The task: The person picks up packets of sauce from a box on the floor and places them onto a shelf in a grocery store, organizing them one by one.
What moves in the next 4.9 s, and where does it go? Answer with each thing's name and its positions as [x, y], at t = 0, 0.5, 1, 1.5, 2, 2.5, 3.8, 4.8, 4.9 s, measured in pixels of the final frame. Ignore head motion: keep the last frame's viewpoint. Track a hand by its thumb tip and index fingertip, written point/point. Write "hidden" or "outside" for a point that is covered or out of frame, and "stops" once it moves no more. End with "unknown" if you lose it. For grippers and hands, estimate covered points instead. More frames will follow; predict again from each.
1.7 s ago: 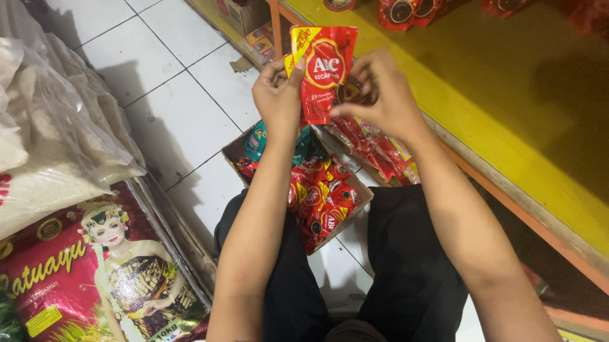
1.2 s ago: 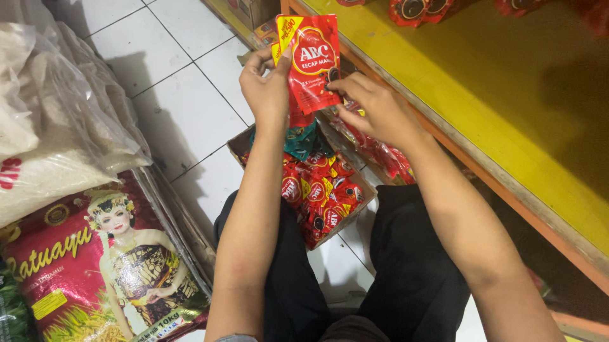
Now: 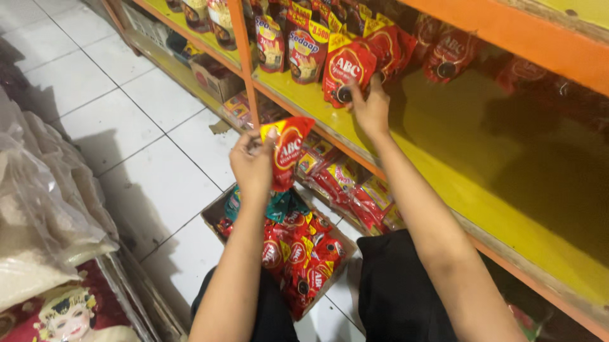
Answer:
red ABC sauce pouch: [348, 73] [357, 43] [367, 42] [364, 53] [362, 76] stops
red ABC sauce pouch: [287, 150] [312, 151] [306, 154] [295, 153] [300, 151] [299, 145] hidden hidden hidden
left hand: [272, 133]/[269, 135] [301, 132]/[299, 134] [293, 136]/[290, 137] [282, 135]/[280, 135] [284, 133]/[282, 132] [274, 124]/[272, 114] [269, 164]/[271, 158] [245, 215]/[237, 199] [263, 229]/[251, 200]
right hand: [350, 79]/[361, 76] [340, 79]/[377, 58] [356, 73]/[389, 57] [361, 79]/[385, 67] [363, 89]/[379, 74] [318, 130]/[312, 141] [312, 132]/[321, 123] [275, 212]/[274, 208] [269, 209]/[269, 207]

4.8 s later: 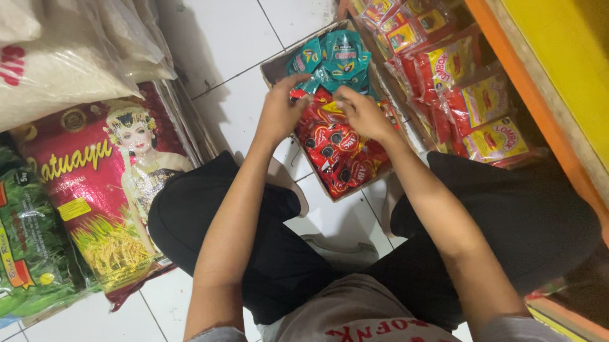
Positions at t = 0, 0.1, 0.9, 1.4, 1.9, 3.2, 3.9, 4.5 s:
red ABC sauce pouch: [328, 116] [335, 117] [303, 69] [302, 58] [385, 49] [381, 10] [416, 28] [418, 32]
red ABC sauce pouch: hidden hidden [369, 113] [373, 106] [455, 52] outside outside outside
left hand: [311, 98]/[307, 75] [329, 120]/[325, 81] [282, 58]/[286, 56] [280, 45]/[285, 37] [392, 18]/[394, 19] outside [415, 2]/[399, 7] [420, 10]/[399, 13]
right hand: [339, 105]/[338, 100] [338, 100]/[338, 96] [368, 124]/[362, 113] [382, 87]/[382, 81] [513, 8]/[501, 19] outside/[453, 7] outside outside

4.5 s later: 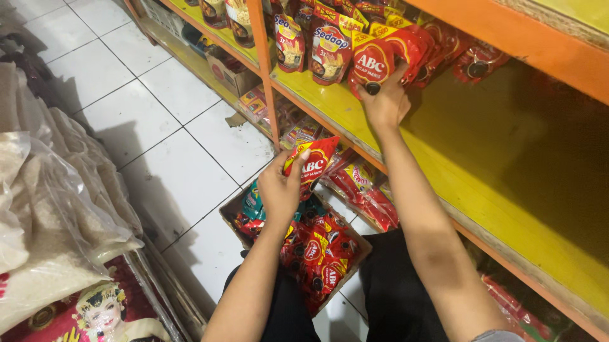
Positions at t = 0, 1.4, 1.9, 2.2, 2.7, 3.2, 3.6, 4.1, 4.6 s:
red ABC sauce pouch: [311, 165] [320, 107] [349, 86] hidden hidden hidden hidden hidden hidden
red ABC sauce pouch: hidden hidden hidden hidden [267, 233] [271, 226] [265, 227] [247, 250] [216, 227]
left hand: [305, 153]/[296, 154] [264, 140]/[259, 129] [285, 151]/[273, 141] [283, 183]/[266, 165] [256, 224]/[246, 208] [253, 228]/[243, 212] [238, 223]/[236, 206] [264, 225]/[253, 201] [211, 214]/[216, 211]
right hand: [358, 87]/[408, 61] [343, 105]/[336, 105] [356, 108]/[367, 93] [346, 127]/[361, 121] [290, 207]/[286, 192] [280, 230]/[285, 229] [286, 224]/[286, 222] [275, 222]/[272, 217] [266, 188]/[265, 191]

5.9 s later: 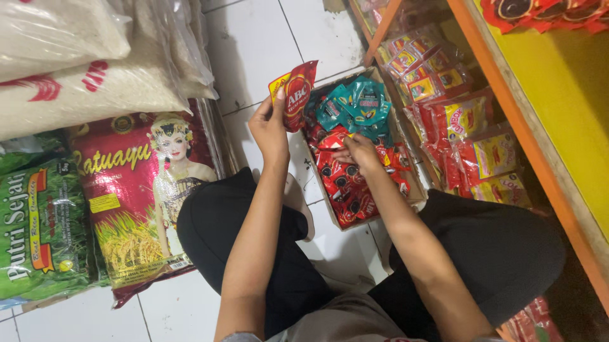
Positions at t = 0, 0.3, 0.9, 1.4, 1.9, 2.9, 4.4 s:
red ABC sauce pouch: [296, 96] [304, 105] [207, 255] outside outside outside [491, 85]
red ABC sauce pouch: [339, 145] [357, 156] hidden outside outside outside outside
left hand: [281, 92]/[282, 88] [287, 99]/[290, 96] [208, 220]/[205, 207] outside outside outside [463, 56]/[466, 56]
right hand: [346, 138]/[342, 140] [357, 134]/[356, 137] [283, 200]/[266, 199] outside outside [159, 310]/[164, 309] [582, 78]/[606, 77]

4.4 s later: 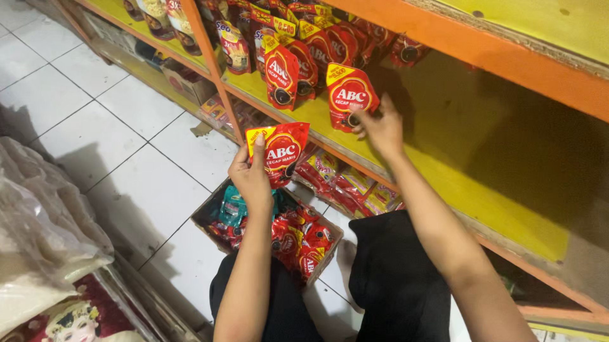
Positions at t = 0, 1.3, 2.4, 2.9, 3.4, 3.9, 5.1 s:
red ABC sauce pouch: [280, 153] [293, 163] [359, 83] [376, 69] [373, 74] stops
red ABC sauce pouch: [350, 98] [367, 67] stops
left hand: [258, 141]/[264, 138] [273, 144]/[281, 138] [267, 141]/[286, 139] [266, 146]/[284, 142] [262, 153]/[280, 149] [235, 206]/[241, 200] [203, 213]/[207, 205]
right hand: [353, 110]/[371, 99] [342, 148]/[339, 121] [346, 100]/[390, 82] [365, 87]/[409, 71] [374, 92]/[422, 74] [283, 182]/[281, 159] [248, 212]/[252, 209]

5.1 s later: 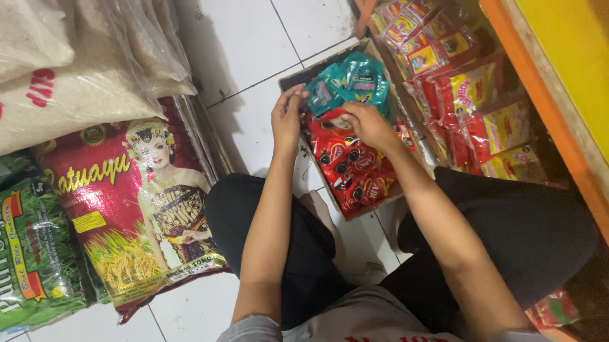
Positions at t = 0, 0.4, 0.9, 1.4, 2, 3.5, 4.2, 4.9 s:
red ABC sauce pouch: [335, 123] [338, 123] [288, 88] [275, 81] [259, 76] [383, 117] [451, 94] [493, 97]
red ABC sauce pouch: hidden hidden hidden hidden hidden [436, 119] [510, 77] outside
left hand: [297, 94]/[302, 87] [323, 98]/[336, 98] [271, 85]/[272, 84] [257, 82]/[258, 80] [240, 77]/[243, 77] [388, 101]/[392, 96] [477, 63]/[460, 72] [493, 69]/[486, 75]
right hand: [343, 115]/[348, 114] [367, 117]/[363, 117] [345, 121]/[340, 108] [346, 138]/[339, 136] [329, 126]/[330, 115] [506, 85]/[495, 88] [597, 49]/[581, 37] outside

